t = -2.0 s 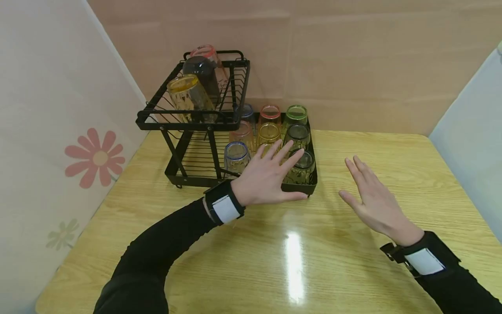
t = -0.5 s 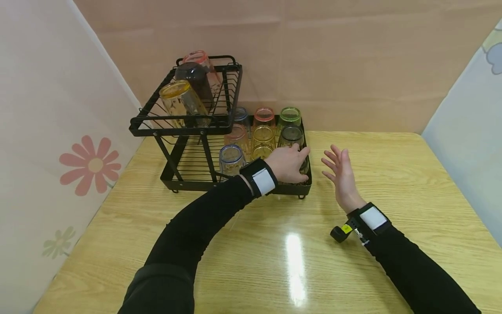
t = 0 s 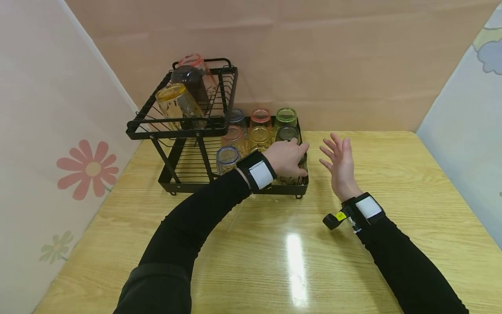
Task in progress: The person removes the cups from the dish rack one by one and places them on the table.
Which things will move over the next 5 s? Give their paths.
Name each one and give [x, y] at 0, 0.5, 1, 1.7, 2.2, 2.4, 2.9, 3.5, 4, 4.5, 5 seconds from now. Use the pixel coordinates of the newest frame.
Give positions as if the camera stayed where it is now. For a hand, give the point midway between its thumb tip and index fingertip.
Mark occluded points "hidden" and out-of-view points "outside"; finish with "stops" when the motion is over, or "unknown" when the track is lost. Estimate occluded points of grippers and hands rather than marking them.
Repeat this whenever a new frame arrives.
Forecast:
smoky gray glass cup: [292, 168] [291, 163] [307, 157] [353, 162] [372, 166] [371, 169] [368, 168] [358, 170] [354, 163] [333, 151] [330, 151]
left hand: [313, 162] [313, 157] [329, 148] [377, 154] [381, 158] [377, 159] [371, 158] [318, 179] [277, 166] [257, 166] [252, 168]
right hand: [345, 133] [342, 127] [352, 149] [370, 171] [395, 167] [403, 165] [391, 154] [376, 149] [360, 141] [331, 134] [328, 136]

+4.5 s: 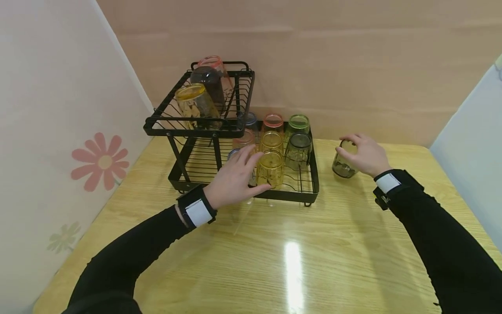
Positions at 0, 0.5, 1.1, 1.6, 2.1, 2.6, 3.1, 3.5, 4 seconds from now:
smoky gray glass cup: [298, 150] [298, 150] [298, 150] [298, 150] [302, 150] [302, 150] [302, 149] [303, 145] [306, 143]
left hand: [270, 171] [265, 172] [291, 148] [309, 141] [316, 136] [317, 143] [316, 141] stops
right hand: [345, 144] [341, 145] [365, 138] [386, 153] [406, 168] [407, 187] [407, 193] [394, 199] [370, 181]

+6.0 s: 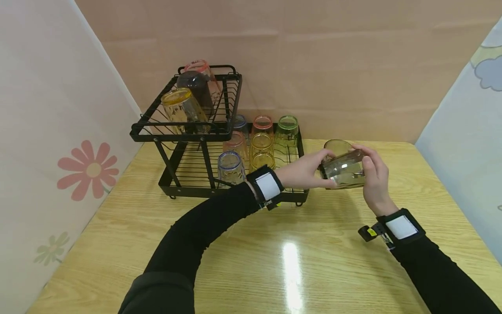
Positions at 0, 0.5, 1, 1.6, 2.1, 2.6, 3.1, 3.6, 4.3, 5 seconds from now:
smoky gray glass cup: [344, 170] [361, 186] [374, 176] [364, 163] [357, 160] [364, 157] stops
yellow glass cup: [262, 162] [262, 162] [262, 162] [262, 162] [262, 162] [262, 162] [262, 162] [262, 171] [260, 167] [281, 156]
left hand: [344, 171] [326, 179] [308, 151] [285, 147] [269, 141] [279, 152] [282, 162] [282, 164] [281, 162] [293, 141]
right hand: [367, 151] [371, 167] [377, 162] [370, 148] [367, 144] [363, 121] [358, 119] [346, 142] [329, 171] [329, 163]

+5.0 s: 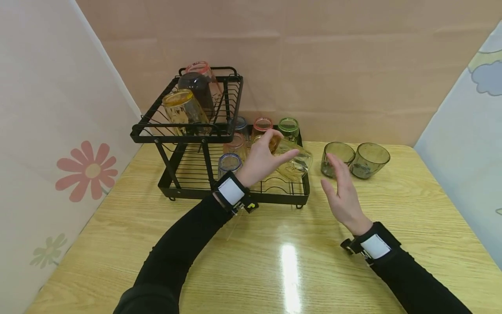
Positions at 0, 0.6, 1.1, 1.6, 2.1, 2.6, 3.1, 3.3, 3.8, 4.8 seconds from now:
yellow glass cup: [292, 160] [319, 164] [329, 172] [346, 179] [374, 188] [399, 185] [407, 176] [404, 172] [396, 167] [409, 163]
left hand: [295, 144] [321, 149] [330, 164] [313, 177] [287, 169] [275, 144] [274, 133] [276, 132] [276, 126] [280, 136]
right hand: [330, 166] [347, 148] [351, 157] [359, 163] [378, 175] [404, 171] [413, 160] [410, 154] [406, 149] [390, 148]

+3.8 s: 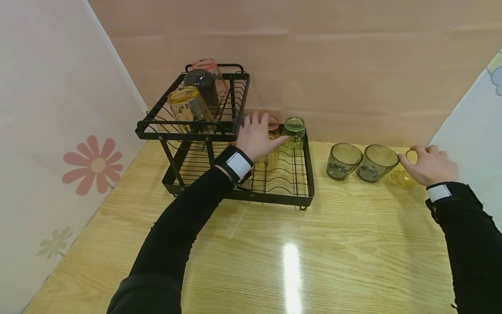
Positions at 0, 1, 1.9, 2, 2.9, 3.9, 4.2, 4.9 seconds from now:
yellow glass cup: [406, 171] [418, 169] stops
yellow glass cup: [270, 157] [270, 157] [272, 154] [272, 154] [283, 155] [310, 163] [312, 168] [323, 172]
left hand: [282, 126] [285, 136] [282, 143] [282, 143] [295, 137] [307, 145] [315, 152] [304, 158]
right hand: [416, 152] [399, 151] [357, 147] [352, 150] [322, 163] [318, 149] [318, 149] [330, 159]

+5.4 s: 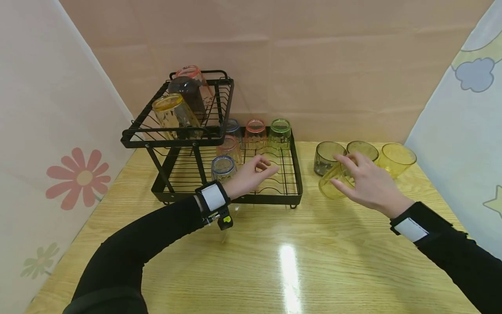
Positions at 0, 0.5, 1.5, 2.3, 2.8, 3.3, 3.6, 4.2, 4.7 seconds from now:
left hand: [278, 167] [265, 173] [258, 152] [292, 135] [296, 134] [297, 134] [295, 134] [293, 136] [296, 130]
right hand: [339, 170] [331, 176] [326, 177] [337, 187] [342, 195] [350, 197] [357, 194] [384, 189] [381, 185]

